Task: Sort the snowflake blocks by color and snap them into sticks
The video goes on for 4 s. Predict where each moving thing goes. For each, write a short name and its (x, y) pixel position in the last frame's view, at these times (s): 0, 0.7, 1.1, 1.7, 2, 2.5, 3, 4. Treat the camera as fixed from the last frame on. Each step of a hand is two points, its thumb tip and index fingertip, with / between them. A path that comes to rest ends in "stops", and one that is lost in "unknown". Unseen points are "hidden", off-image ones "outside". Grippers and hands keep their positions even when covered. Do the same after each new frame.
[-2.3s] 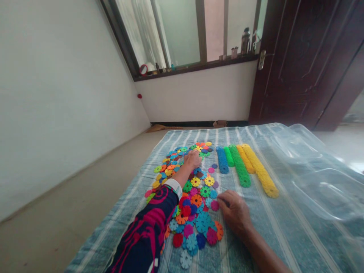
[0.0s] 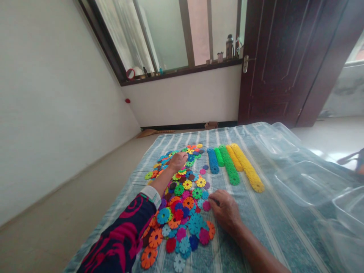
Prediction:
blue snowflake block: hidden hidden hidden (180, 157) (206, 167) (218, 170) (215, 172) (215, 172)
left hand: (186, 157)/(188, 160) (208, 165)/(208, 167) (181, 157)/(184, 153) (178, 160)/(183, 158) (202, 166)/(206, 165) (219, 171)/(222, 169) (203, 165)/(206, 165) unknown

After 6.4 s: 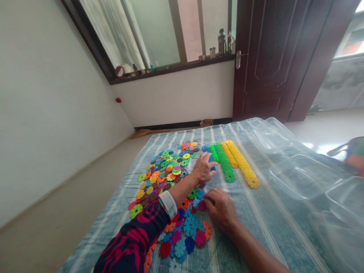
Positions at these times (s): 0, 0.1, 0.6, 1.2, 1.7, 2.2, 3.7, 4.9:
blue snowflake block: hidden hidden hidden hidden (181, 155) (203, 165) (211, 172) hidden
left hand: (214, 172)/(217, 166) (215, 173)/(218, 168) (214, 174)/(217, 169) (182, 153)/(183, 154) (181, 156)/(181, 154) (201, 164)/(202, 162) (181, 153)/(181, 153) (214, 177)/(216, 175)

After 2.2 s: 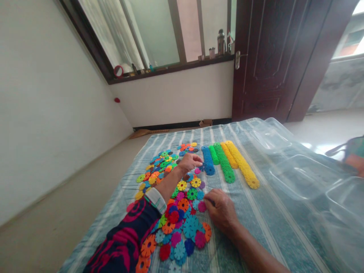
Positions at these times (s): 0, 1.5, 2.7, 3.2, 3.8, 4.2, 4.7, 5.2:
blue snowflake block: (202, 165) (210, 172) hidden hidden hidden hidden hidden hidden
blue snowflake block: hidden (178, 152) hidden (209, 173) stops
left hand: (201, 164)/(202, 163) (180, 153)/(181, 153) (213, 177)/(216, 175) (196, 152)/(199, 153) (184, 152)/(187, 153) (188, 151)/(190, 148) (182, 156)/(186, 154) (179, 153)/(182, 151)

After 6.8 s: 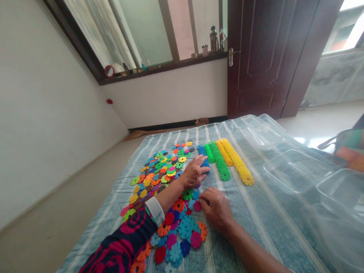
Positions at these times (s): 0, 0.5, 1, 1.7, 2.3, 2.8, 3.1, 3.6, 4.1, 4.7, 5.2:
left hand: (205, 176)/(210, 172) (207, 177)/(207, 165) (197, 172)/(209, 165) (200, 169)/(210, 166) (201, 169)/(210, 166) (204, 180)/(210, 169) (205, 179)/(211, 170) (206, 180)/(210, 169) (189, 155)/(192, 153) (186, 152)/(186, 154) (190, 152)/(190, 150)

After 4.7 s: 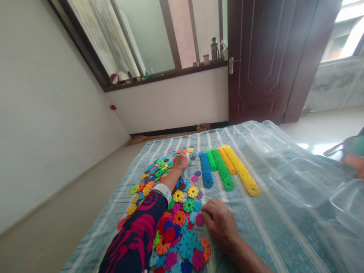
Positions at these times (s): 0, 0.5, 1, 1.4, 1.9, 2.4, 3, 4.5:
dark blue snowflake block: (193, 155) (193, 155) (194, 161) (206, 181) (207, 185) stops
left hand: (188, 159)/(188, 161) (191, 158)/(191, 157) (191, 162)/(191, 161) (204, 181)/(205, 183) (206, 188)/(206, 182) (209, 187)/(208, 185) (208, 187)/(208, 185) (189, 160)/(191, 159)

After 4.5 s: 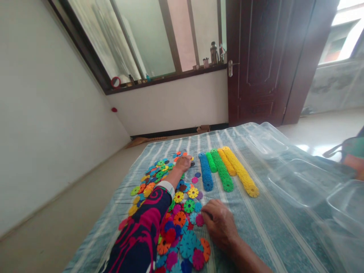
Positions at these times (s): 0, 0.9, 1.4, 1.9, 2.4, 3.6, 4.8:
small yellow snowflake block: (192, 159) (201, 217) (202, 216) (200, 218) (236, 170) hidden hidden
left hand: (190, 161)/(192, 161) (198, 208)/(201, 212) (182, 213)/(184, 211) (174, 215)/(177, 212) (177, 215)/(180, 212) (174, 215)/(179, 213) (179, 222)/(184, 222)
right hand: (205, 212)/(203, 220) (204, 209)/(201, 214) (205, 209)/(203, 215) (205, 211)/(204, 215) (239, 170)/(238, 175) (208, 203)/(208, 211) (207, 213)/(207, 221)

